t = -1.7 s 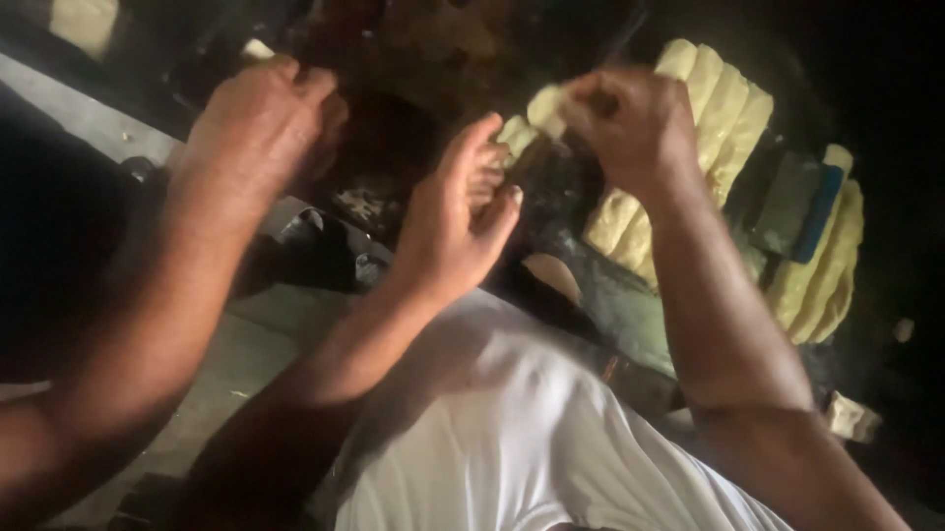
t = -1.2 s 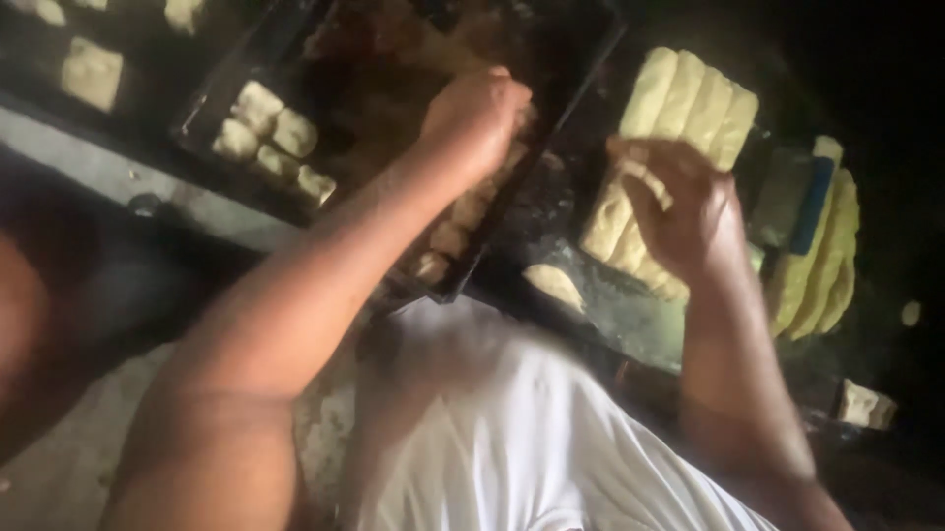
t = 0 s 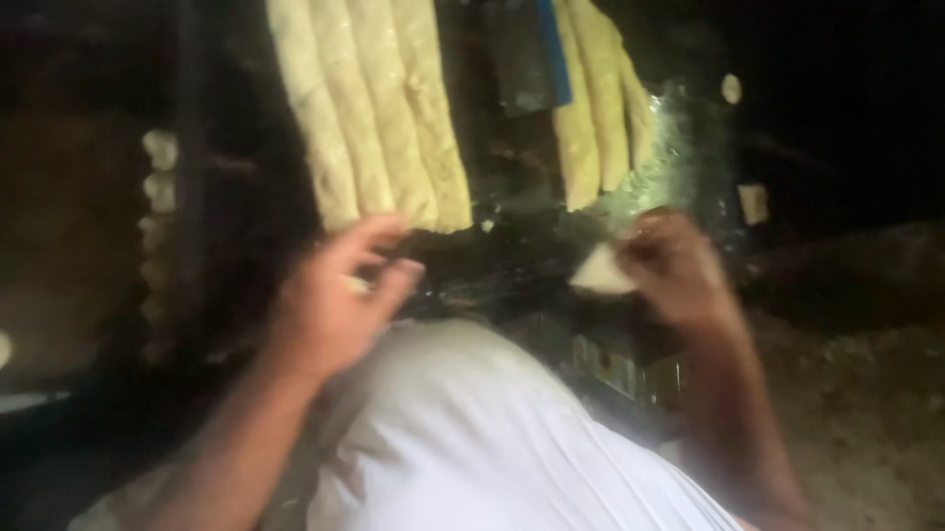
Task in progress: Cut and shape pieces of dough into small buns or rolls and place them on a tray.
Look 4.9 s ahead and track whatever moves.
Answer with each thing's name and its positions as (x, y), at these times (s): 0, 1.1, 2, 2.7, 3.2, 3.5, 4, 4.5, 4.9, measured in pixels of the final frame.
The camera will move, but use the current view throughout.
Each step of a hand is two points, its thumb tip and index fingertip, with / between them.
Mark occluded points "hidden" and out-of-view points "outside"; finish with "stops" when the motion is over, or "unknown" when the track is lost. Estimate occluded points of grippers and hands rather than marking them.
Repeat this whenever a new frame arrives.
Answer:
small dough piece: (602, 271) (249, 339) (273, 306) (216, 313) (115, 208) (57, 147) (105, 135) (143, 125) (168, 118)
small dough piece: (753, 204) (753, 204) (753, 204) (753, 204) (753, 204) (753, 204) (753, 204) (753, 204) (770, 251)
left hand: (409, 267)/(396, 218) (307, 314)/(292, 323) (312, 297)/(287, 266) (265, 302)/(253, 276) (66, 276)/(30, 244) (81, 147)/(65, 126) (181, 118)/(181, 100) (139, 105)/(143, 93) (212, 183)/(215, 167)
right hand: (618, 261)/(620, 237) (338, 289)/(338, 268) (325, 272)/(319, 264) (276, 293)/(241, 272) (125, 82)/(126, 92) (237, 136)/(223, 127) (501, 240)/(491, 229) (674, 243)/(671, 240) (770, 262)/(778, 257)

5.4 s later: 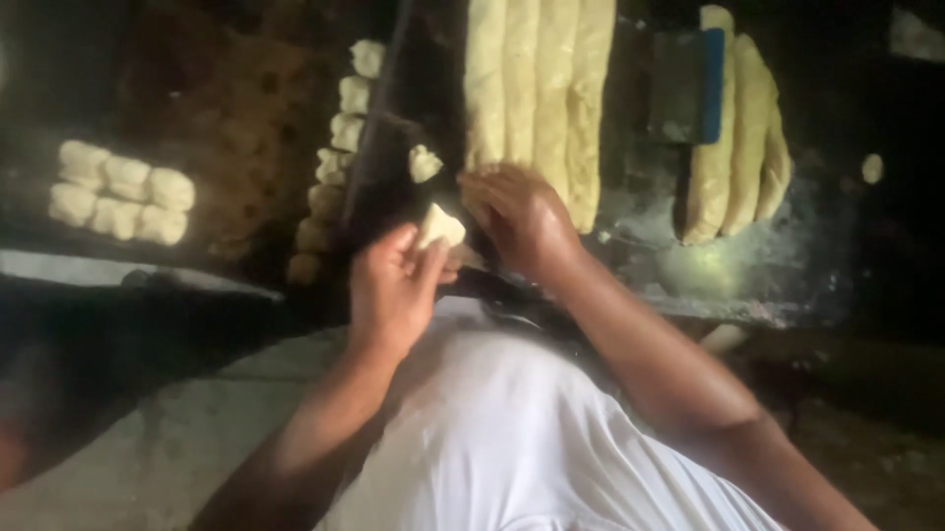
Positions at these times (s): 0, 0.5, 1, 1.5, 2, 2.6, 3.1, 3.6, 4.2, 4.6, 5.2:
small dough piece: (440, 229) (442, 229) (493, 215) (528, 237) (512, 246) (478, 236) (422, 192) (370, 58) (359, 2) (397, 14) (399, 21)
left hand: (448, 241)/(453, 238) (431, 224)/(434, 203) (493, 214)/(513, 216) (515, 243)/(509, 233) (515, 259)/(516, 232) (486, 239)/(483, 231) (312, 208)/(270, 147) (246, 213)/(232, 183) (351, 19)/(356, 3) (400, 10)/(406, 4) (397, 15)/outside
right hand: (472, 204)/(468, 177) (472, 235)/(468, 223) (516, 249)/(515, 213) (534, 232)/(530, 211) (530, 236)/(534, 226) (505, 232)/(494, 222) (449, 183)/(436, 169) (383, 85)/(390, 29) (519, 133)/(510, 105) (588, 235)/(583, 213) (615, 20)/outside

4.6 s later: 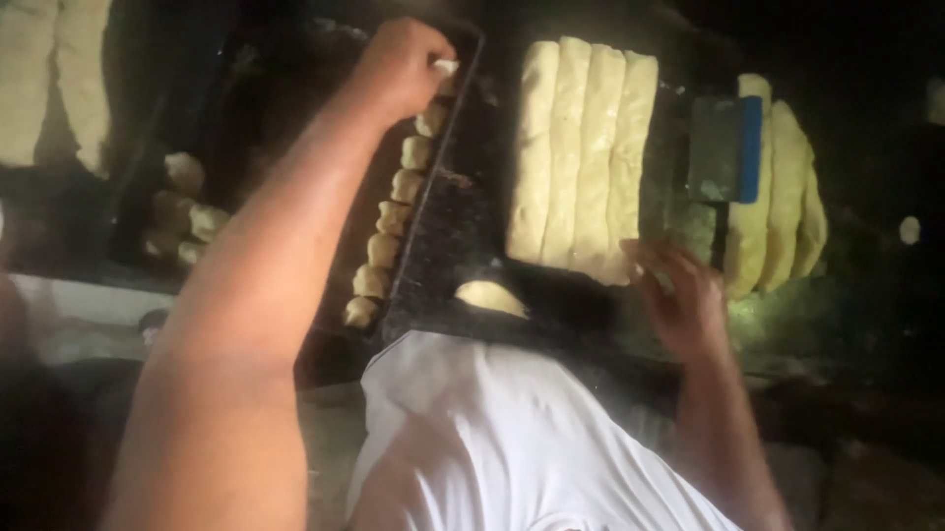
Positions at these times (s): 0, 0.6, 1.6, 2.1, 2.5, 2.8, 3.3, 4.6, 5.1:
small dough piece: (444, 68) (496, 73) stops
long dough strip: (628, 165) (615, 158) (689, 306) (781, 323) (762, 304) (771, 314) (752, 318) (757, 309) (752, 315)
left hand: (445, 64)/(450, 58) (453, 72)/outside (595, 279)/(594, 266) (692, 293)/(687, 289) (708, 287)/(704, 285) (718, 290)/(712, 289) (678, 307)/(672, 297) (650, 290)/(657, 282) (627, 282)/(635, 252)
right hand: (635, 267)/(630, 247) (642, 66)/(652, 31) (833, 353)/(834, 338) outside (902, 323)/(922, 302) (859, 331)/(873, 306) (791, 337)/(804, 311) (646, 339)/(670, 299) (671, 301)/(646, 299)

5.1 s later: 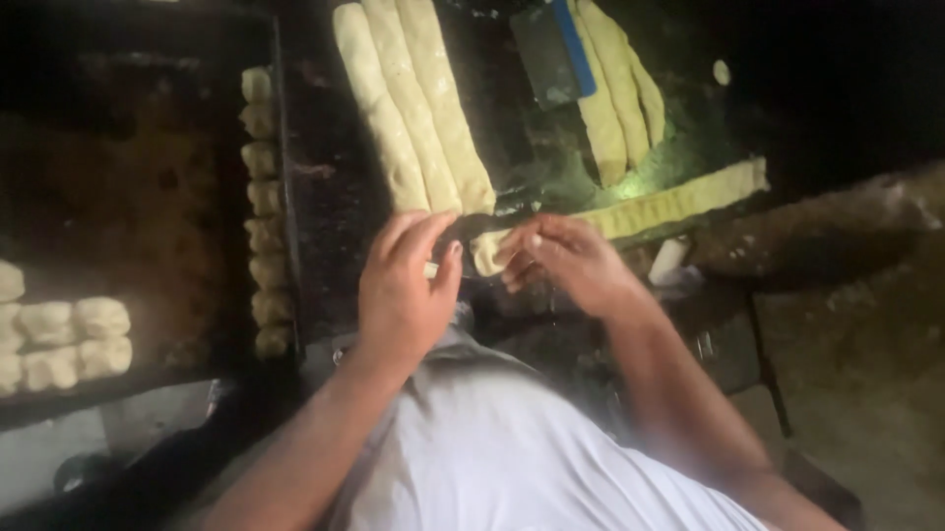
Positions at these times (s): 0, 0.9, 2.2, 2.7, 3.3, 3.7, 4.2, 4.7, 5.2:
long dough strip: (628, 218) (587, 175) (612, 215) (612, 215) (612, 215) (612, 215) (612, 215) hidden hidden
dough scraper with blue handle: (554, 52) hidden (627, 195) (684, 186) (809, 171) (795, 160) (418, 52) (386, 65) (386, 65)
small dough piece: hidden hidden hidden (486, 240) (486, 240) (486, 240) (469, 239) (446, 198) (283, 237)
left hand: (455, 246)/(450, 214) (491, 257)/(481, 221) (467, 224)/(464, 206) (474, 222)/(477, 195) (469, 224)/(476, 211) (460, 229)/(465, 214) (450, 246)/(463, 209) (405, 227)/(390, 209) (295, 244)/(291, 227)
right hand: (529, 240)/(510, 245) outside (636, 182)/(641, 159) (707, 182)/(713, 175) (828, 159)/(843, 150) (806, 149)/(817, 125) (474, 98)/(484, 30) (461, 215)/(453, 194) (374, 257)/(354, 232)

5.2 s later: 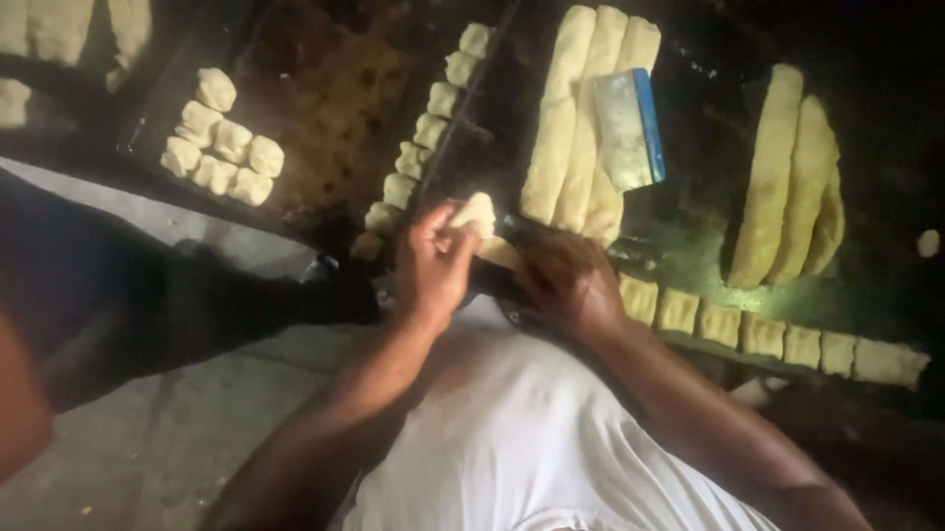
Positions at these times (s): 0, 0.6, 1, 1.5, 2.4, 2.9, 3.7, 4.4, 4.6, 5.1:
small dough piece: (472, 217) (480, 216) (553, 245) (597, 270) (581, 278) (506, 255) (451, 200) (355, 250) (351, 246) (321, 227)
left hand: (475, 227)/(476, 212) (484, 216)/(477, 204) (561, 276)/(565, 255) (587, 259)/(595, 258) (576, 284)/(596, 270) (500, 264)/(481, 202) (248, 211)/(234, 190) (334, 241)/(342, 243) (330, 236)/(336, 240) (494, 251)/(494, 215)
right hand: (526, 272)/(524, 243) (567, 297)/(579, 299) (562, 240)/(569, 201) (604, 301)/(604, 295) (576, 322)/(593, 282) (524, 264)/(518, 243) (460, 197)/(463, 180) (526, 187)/(516, 178) (631, 211)/(622, 199) (655, 312)/(660, 299)

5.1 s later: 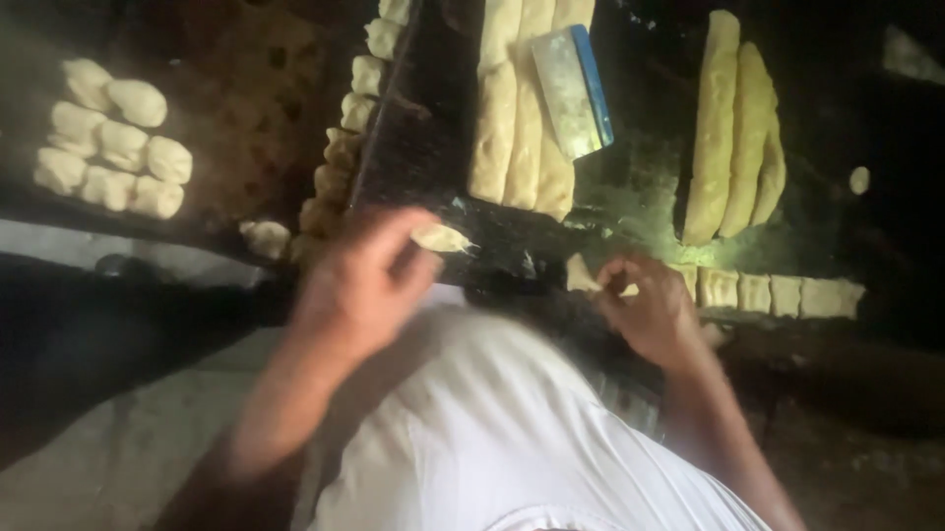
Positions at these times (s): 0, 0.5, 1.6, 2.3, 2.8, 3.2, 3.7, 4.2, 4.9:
small dough piece: (588, 276) (347, 217) (400, 223) (426, 232) (384, 221) (341, 219) (281, 246) (240, 223) (279, 232)
left hand: (432, 254)/(427, 215) (378, 234)/(370, 198) (418, 225)/(437, 204) (442, 250)/(423, 237) (425, 229)/(417, 198) (369, 217)/(370, 187) (331, 243)/(342, 215) (191, 210)/(183, 187) (283, 228)/(297, 220)
right hand: (602, 288)/(606, 275) (435, 255)/(428, 226) (443, 243)/(432, 215) (455, 215)/(456, 196) (450, 259)/(450, 267) (441, 271)/(424, 216) (340, 227)/(304, 193) (315, 187)/(278, 181) (543, 222)/(539, 205)

